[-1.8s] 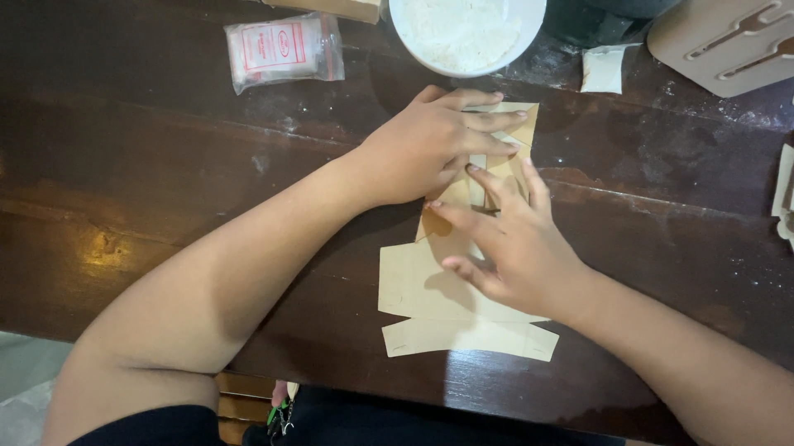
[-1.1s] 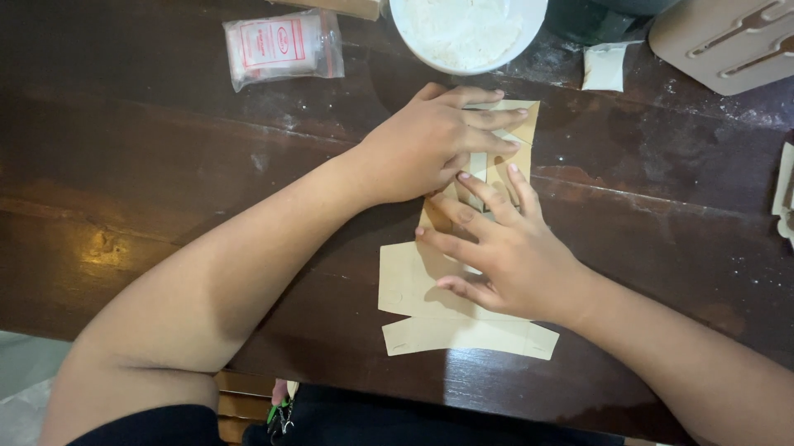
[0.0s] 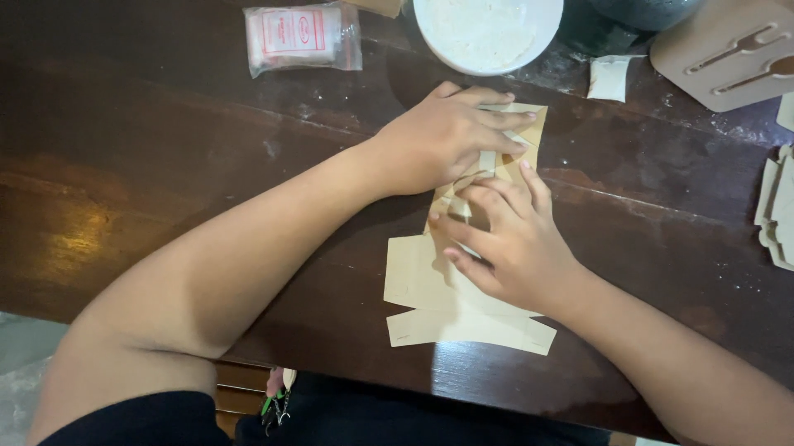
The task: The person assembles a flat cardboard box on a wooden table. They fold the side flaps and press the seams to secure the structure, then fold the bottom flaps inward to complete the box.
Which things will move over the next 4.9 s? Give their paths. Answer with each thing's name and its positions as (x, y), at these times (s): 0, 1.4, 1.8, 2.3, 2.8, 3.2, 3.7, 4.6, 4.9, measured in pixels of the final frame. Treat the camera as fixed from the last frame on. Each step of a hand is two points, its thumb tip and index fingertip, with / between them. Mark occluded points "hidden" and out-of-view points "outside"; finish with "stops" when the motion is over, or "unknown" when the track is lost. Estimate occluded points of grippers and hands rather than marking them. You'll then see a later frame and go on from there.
flat brown cardboard box blank: (471, 229) (479, 228) (478, 229) (479, 231) (478, 232) (480, 231) (481, 229) (478, 255) (487, 263)
left hand: (493, 157)/(522, 158) (506, 183)/(517, 157) (507, 202)/(516, 158) (512, 221)/(523, 149) (510, 222)/(519, 155) (514, 216)/(545, 125) (520, 169)/(537, 108) (509, 152)/(485, 121) (536, 156)/(481, 157)
right hand: (445, 247)/(439, 224) (519, 223)/(527, 192) (517, 205)/(551, 209) (515, 233)/(558, 219) (517, 236)/(561, 217) (536, 200)/(549, 176) (522, 201)/(549, 155) (513, 236)/(549, 128) (519, 238)/(561, 131)

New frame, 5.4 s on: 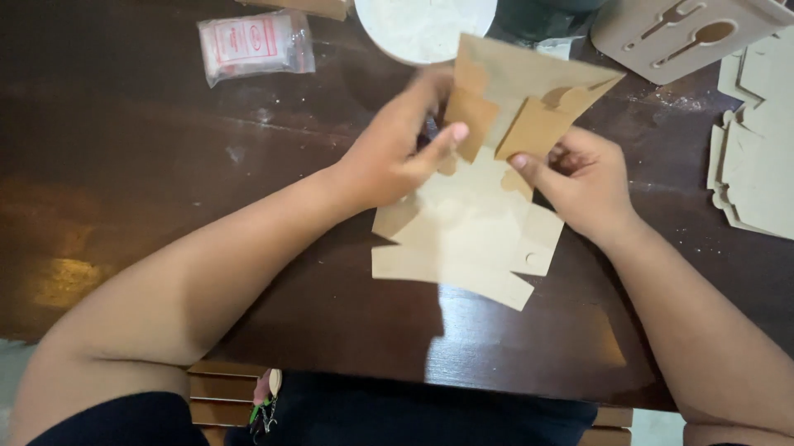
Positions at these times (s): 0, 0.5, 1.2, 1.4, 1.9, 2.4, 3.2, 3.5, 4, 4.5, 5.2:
flat brown cardboard box blank: (481, 180) (492, 201) (467, 223) (464, 225) (446, 232) (404, 206) (404, 201) (404, 199) (405, 204) (402, 213) (398, 208)
left hand: (464, 126)/(473, 89) (457, 138)/(477, 138) (417, 169)/(452, 185) (448, 213)/(466, 172) (440, 212)/(427, 152) (449, 195)/(455, 161) (447, 178)/(460, 142) (445, 180)/(457, 143) (448, 180)/(465, 140) (454, 171)/(459, 144) (443, 150)/(453, 141)
right hand: (517, 159)/(521, 142) (523, 169)/(528, 140) (531, 177)/(502, 182) (493, 195)/(500, 173) (478, 205)/(488, 206) (443, 277)/(432, 258) (468, 228)/(464, 204) (453, 277)/(436, 257) (464, 231)/(457, 209) (444, 299)/(426, 222) (448, 303)/(419, 236)

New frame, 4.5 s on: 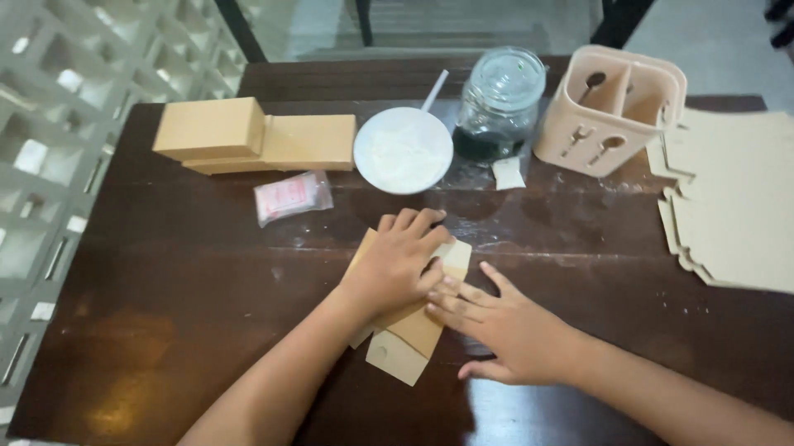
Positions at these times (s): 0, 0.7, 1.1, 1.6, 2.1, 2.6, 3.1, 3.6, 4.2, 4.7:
left hand: (442, 265)/(445, 244) (433, 250)/(440, 242) (434, 251)/(440, 237) (434, 252)/(442, 241) (434, 251)/(441, 239) (436, 252)/(442, 238) (439, 250)/(442, 237) (448, 253)/(443, 238) stops
right hand: (454, 378)/(428, 309) (465, 385)/(424, 321) (462, 402)/(423, 341) (462, 408)/(424, 345) (459, 414)/(421, 362) (464, 340)/(443, 285) (465, 327)/(451, 283) (466, 324)/(452, 273) (473, 302)/(460, 271) (472, 303)/(458, 271)

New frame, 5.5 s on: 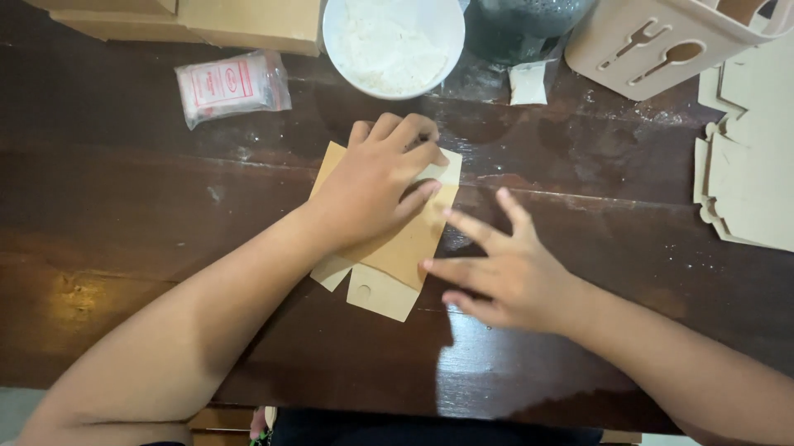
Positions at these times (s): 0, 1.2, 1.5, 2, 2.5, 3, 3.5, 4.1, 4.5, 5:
left hand: (436, 183)/(436, 164) (437, 193)/(440, 182) (435, 191)/(441, 178) (435, 192)/(440, 180) stops
right hand: (444, 296)/(427, 269) (458, 258)/(436, 233) (442, 310)/(422, 271) (444, 318)/(425, 276) (443, 315)/(420, 275) (449, 296)/(425, 268) (451, 291)/(427, 269) (437, 306)/(414, 272) (455, 223)/(442, 206) (433, 296)/(410, 273)

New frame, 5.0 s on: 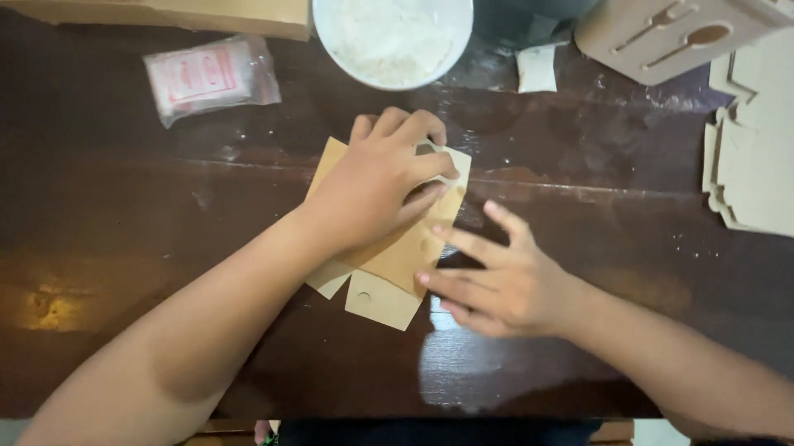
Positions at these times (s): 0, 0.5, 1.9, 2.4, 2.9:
right hand: (443, 301)/(420, 280) (450, 306)/(429, 278) (454, 295)/(431, 283) stops

